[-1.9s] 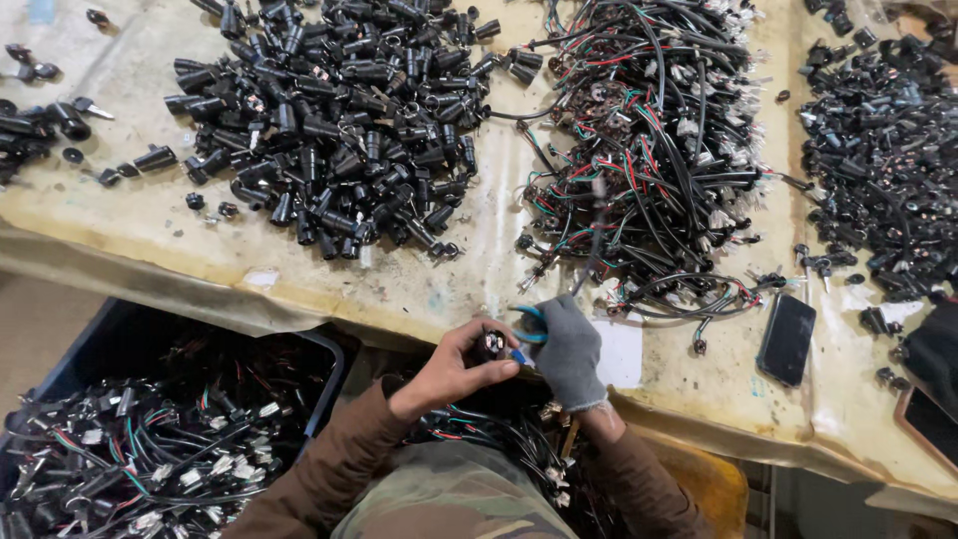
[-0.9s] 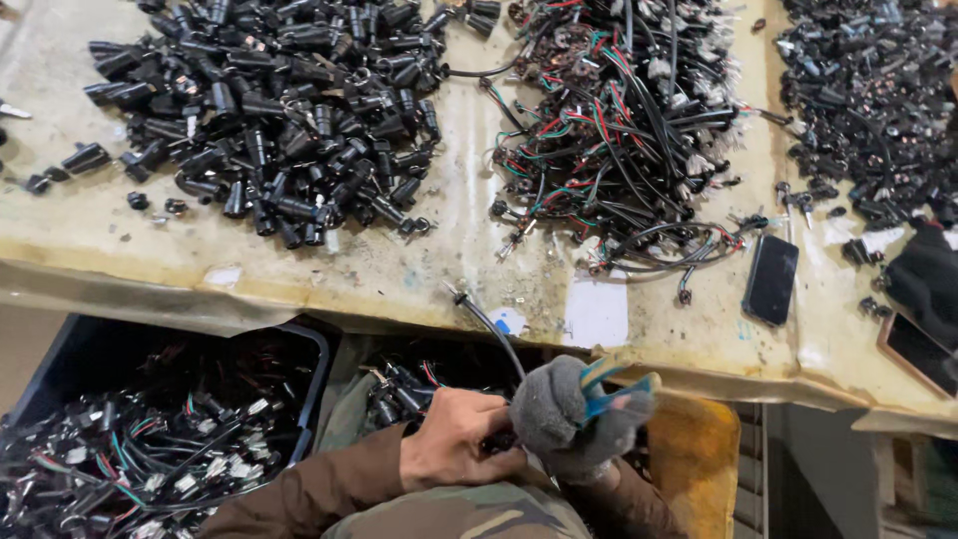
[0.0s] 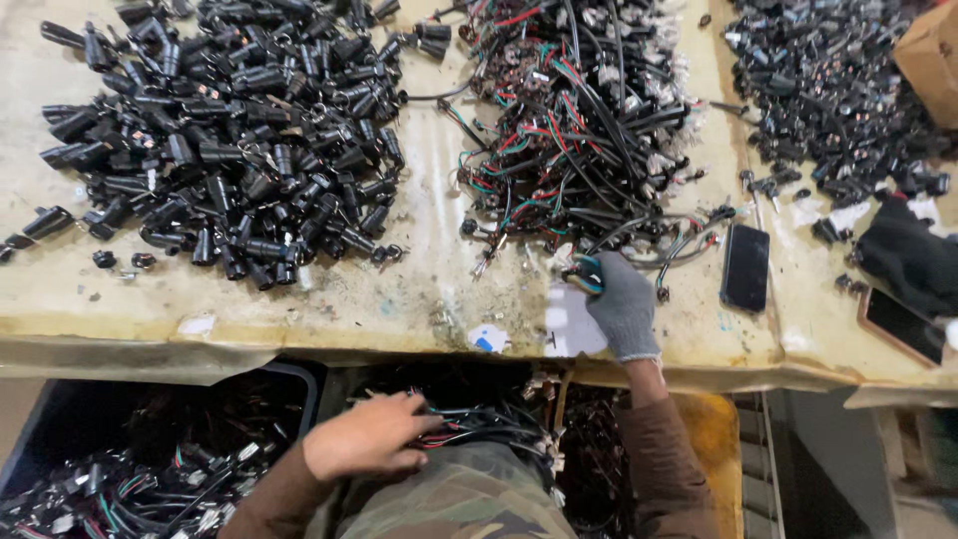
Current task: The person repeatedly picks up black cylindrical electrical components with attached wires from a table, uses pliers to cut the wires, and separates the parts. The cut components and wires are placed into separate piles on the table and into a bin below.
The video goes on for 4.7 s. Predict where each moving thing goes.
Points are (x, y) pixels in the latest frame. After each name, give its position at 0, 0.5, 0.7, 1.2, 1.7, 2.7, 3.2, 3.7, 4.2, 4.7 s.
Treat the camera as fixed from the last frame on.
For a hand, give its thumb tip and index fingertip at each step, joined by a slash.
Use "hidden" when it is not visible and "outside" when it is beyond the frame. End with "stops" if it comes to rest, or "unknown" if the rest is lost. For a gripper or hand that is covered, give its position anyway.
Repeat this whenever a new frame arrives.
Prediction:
blue-handled pliers: (585, 274) (905, 341) (758, 260) (544, 329) (492, 307) (563, 336) (514, 390) (604, 442) (725, 257) (701, 205)
black lock cylinder: hidden hidden hidden (415, 191) (421, 192) (454, 363) (467, 400) (493, 468) hidden hidden
black cable with connector: hidden (708, 253) (632, 259) (563, 248) (559, 257) (544, 274) (468, 326) (507, 367) (500, 428) hidden
left hand: (419, 460)/(435, 420) (443, 137)/(417, 96) (440, 145)/(418, 122) (418, 218)/(426, 183) (426, 207)/(420, 180) (477, 381)/(481, 362) (479, 417)/(475, 391) (519, 485)/(528, 454) (426, 450)/(446, 426) (457, 402)/(471, 374)
right hand: (588, 286)/(595, 266) (826, 273)/(828, 277) (716, 228)/(706, 233) (541, 341)/(533, 312) (484, 312)/(488, 288) (506, 332)/(512, 324) (472, 397)/(489, 384) (586, 457)/(566, 458) (694, 243)/(697, 260) (671, 212)/(701, 230)

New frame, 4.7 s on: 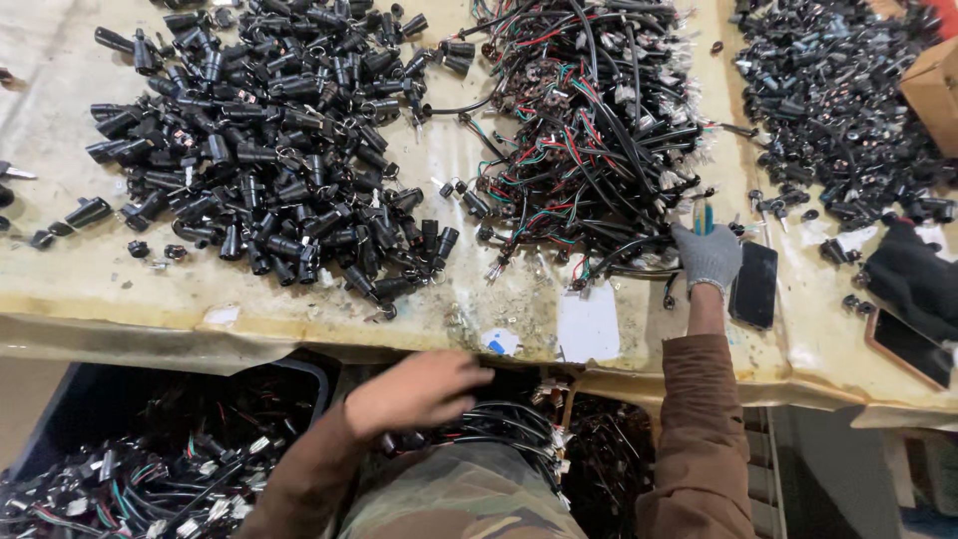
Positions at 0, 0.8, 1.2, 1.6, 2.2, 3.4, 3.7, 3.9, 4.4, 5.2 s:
blue-handled pliers: (704, 220) (633, 287) (502, 318) (508, 317) (535, 375) (602, 388) (552, 237) (550, 228) (536, 228) (491, 305)
black lock cylinder: (474, 204) (463, 218) (458, 277) (481, 350) (484, 397) (501, 408) (409, 440) (416, 399) hidden hidden
black cable with connector: (647, 271) (595, 203) (539, 258) (538, 254) (446, 326) (505, 363) (524, 484) (482, 415) hidden hidden
black lock cylinder: (428, 237) (428, 237) (428, 237) (428, 237) (428, 237) (428, 237) (428, 237) (428, 237) (409, 228) (433, 278)
left hand: (463, 401)/(478, 375) (466, 229)/(462, 203) (464, 300)/(463, 269) (483, 343)/(496, 351) (496, 419)/(490, 396) (523, 436)/(516, 411) (433, 488)/(458, 480) (426, 455)/(446, 409) (448, 251)/(436, 217) (437, 291)/(427, 259)
right hand: (674, 226)/(703, 245) (622, 262)/(601, 257) (511, 334)/(510, 303) (498, 328)/(515, 296) (494, 388)/(505, 367) (584, 388)/(563, 404) (532, 240)/(553, 237) (533, 237)/(554, 224) (532, 239)/(547, 221) (500, 316)/(495, 289)

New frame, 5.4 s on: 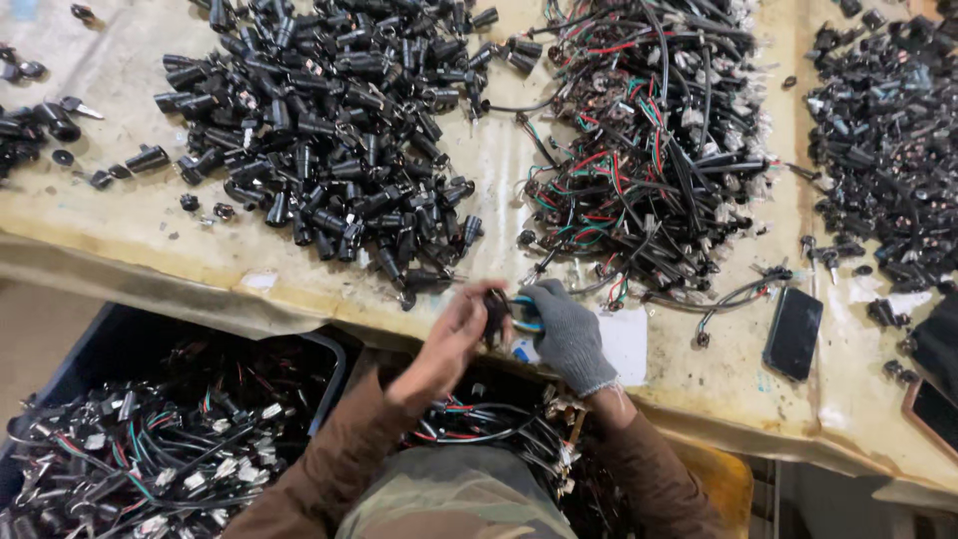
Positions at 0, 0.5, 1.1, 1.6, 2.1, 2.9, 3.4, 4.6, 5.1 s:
blue-handled pliers: (525, 313) (570, 311) (538, 373) (632, 433) (570, 238) (512, 301) (517, 298) (537, 395) (543, 393)
black lock cylinder: (494, 311) (483, 346) (499, 382) (516, 455) (448, 428) hidden hidden hidden hidden
black cable with connector: (596, 286) (619, 261) (555, 314) (548, 368) (533, 491) hidden hidden hidden hidden
black lock cylinder: (470, 231) (470, 231) (470, 231) (470, 231) (470, 231) (480, 227) (492, 308) (482, 394) (488, 397)
black cable with connector: hidden hidden hidden hidden hidden (600, 288) (596, 289) (478, 316) (483, 325)
left hand: (484, 306)/(505, 286) (501, 359)/(513, 347) (511, 406)/(505, 378) (530, 484)/(543, 455) (464, 456)/(489, 447) (494, 234)/(474, 214) (486, 293)/(505, 305) (507, 428)/(504, 403) (507, 425)/(493, 404)
right hand: (539, 327)/(528, 291) (549, 320)/(552, 311) (512, 369)/(520, 364) (617, 444)/(583, 450) (542, 245)/(562, 232) (516, 318)/(518, 286) (516, 314)/(524, 289) (495, 389)/(500, 371) (504, 391)/(517, 381)

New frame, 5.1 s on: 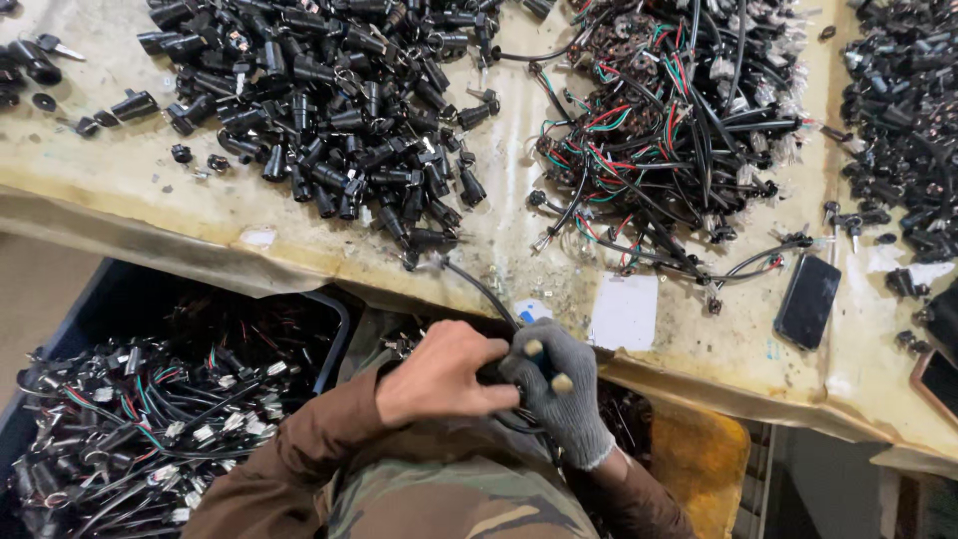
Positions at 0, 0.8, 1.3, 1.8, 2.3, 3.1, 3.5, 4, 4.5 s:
blue-handled pliers: (545, 364) (588, 383) (567, 245) (523, 288) (532, 276) (556, 361) (553, 376) (632, 385) (654, 385)
black lock cylinder: (493, 373) (513, 415) (437, 361) hidden hidden hidden hidden hidden hidden
black cable with connector: (484, 292) (499, 306) (495, 372) hidden hidden hidden hidden hidden hidden
black lock cylinder: (472, 186) (472, 186) (472, 186) (467, 165) (473, 252) (511, 366) (510, 390) (520, 434) (525, 429)
black cable with connector: hidden hidden hidden (615, 257) (610, 251) (491, 279) (489, 296) (502, 325) (496, 324)
left hand: (506, 394)/(492, 373) (535, 443)/(534, 419) (435, 415)/(462, 375) (471, 198)/(476, 188) (489, 253)/(481, 237) (513, 381)/(504, 350) (508, 395)/(486, 374) (525, 451)/(526, 428) (535, 444)/(524, 426)
right hand: (504, 361)/(517, 350) (575, 372)/(554, 393) (552, 247)/(574, 240) (523, 302)/(536, 278) (528, 294)/(534, 263) (520, 345)/(534, 334) (519, 364)/(526, 357) (670, 400)/(600, 397) (644, 373)/(610, 400)

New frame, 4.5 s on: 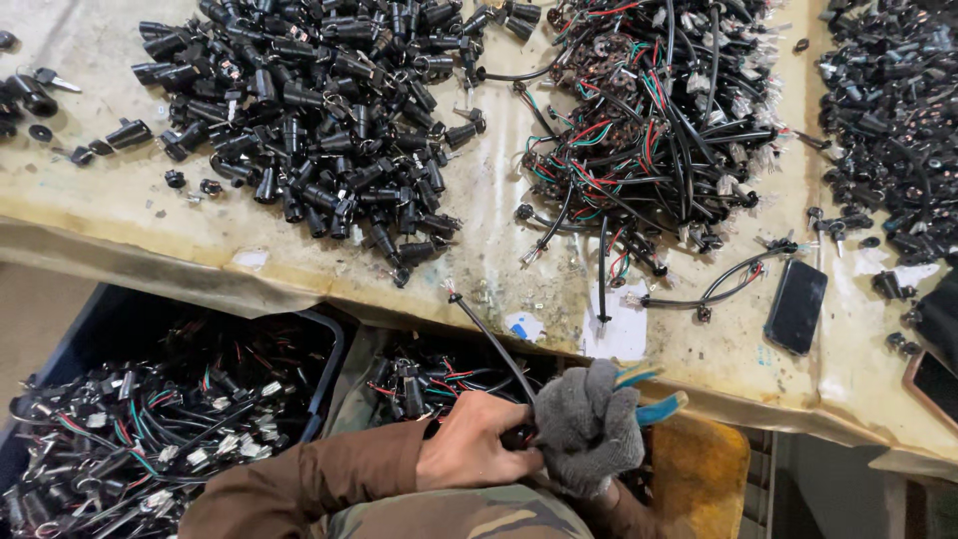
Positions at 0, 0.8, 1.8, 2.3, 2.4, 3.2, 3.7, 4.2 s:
blue-handled pliers: (647, 395) (694, 225) (593, 236) (602, 244) (602, 237) (554, 257) (685, 274) (491, 304)
black lock cylinder: (518, 437) (466, 416) (492, 435) (468, 459) (467, 435) (423, 388) hidden hidden
black cable with connector: (493, 338) (494, 340) (507, 353) (547, 517) (561, 487) (492, 412) hidden hidden
black lock cylinder: (416, 252) (416, 252) (416, 252) (416, 252) (416, 252) (416, 252) (413, 247) (440, 262)
black cable with connector: hidden hidden hidden hidden hidden hidden (646, 245) (535, 259)
left hand: (534, 458)/(523, 440) (485, 434)/(490, 413) (510, 458)/(515, 432) (467, 499)/(491, 501) (471, 452)/(505, 440) (437, 427)/(454, 391) (419, 261)/(411, 233) (440, 267)/(446, 241)
right hand: (637, 384)/(604, 411) (668, 235)/(702, 240) (580, 233)/(609, 233) (601, 236)/(617, 229) (595, 235)/(617, 223) (546, 259)/(563, 249) (671, 240)/(661, 232) (505, 316)/(503, 285)

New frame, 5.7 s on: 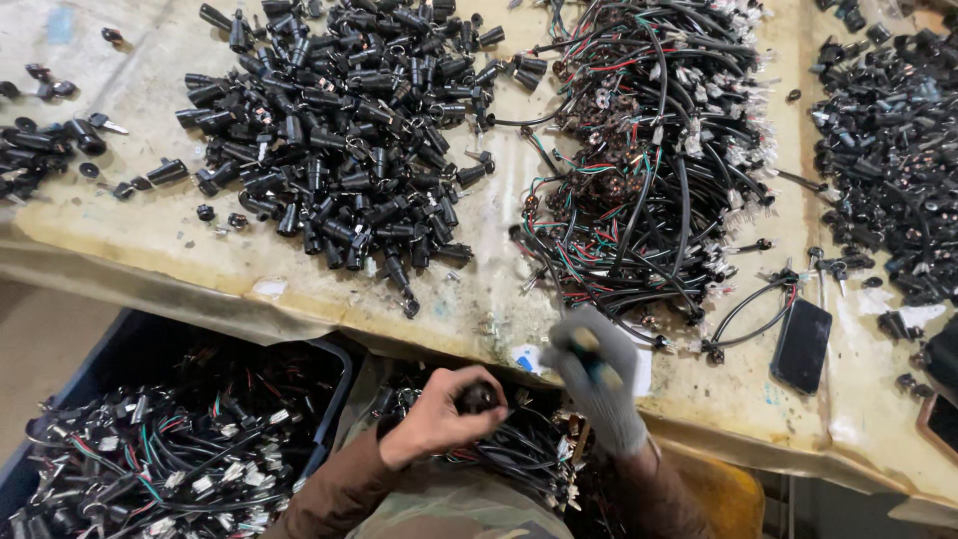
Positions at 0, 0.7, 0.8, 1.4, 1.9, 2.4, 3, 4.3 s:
blue-handled pliers: (594, 358) (645, 420) (633, 420) (601, 259) (774, 337) (512, 320) (530, 319) (621, 432)
black lock cylinder: (477, 398) (509, 438) (518, 462) (423, 447) hidden hidden hidden hidden
black cable with connector: (566, 296) (506, 342) (518, 358) (512, 503) hidden hidden hidden hidden
black lock cylinder: (454, 252) (454, 252) (454, 252) (454, 252) (454, 252) (422, 247) (487, 383) (502, 460)
black cable with connector: hidden hidden hidden hidden (670, 288) (576, 249) (572, 259) (500, 361)
left hand: (504, 415)/(500, 404) (525, 451)/(529, 429) (532, 481)/(529, 457) (437, 493)/(462, 485) (456, 310)/(478, 286) (452, 258)/(433, 229) (482, 373)/(498, 385) (523, 483)/(540, 455)
right hand: (531, 354)/(544, 345) (632, 416)/(605, 419) (665, 436)/(611, 437) (572, 259)/(583, 258) (701, 301)/(715, 283) (525, 345)/(521, 310) (522, 325)/(528, 314) (609, 440)/(574, 452)

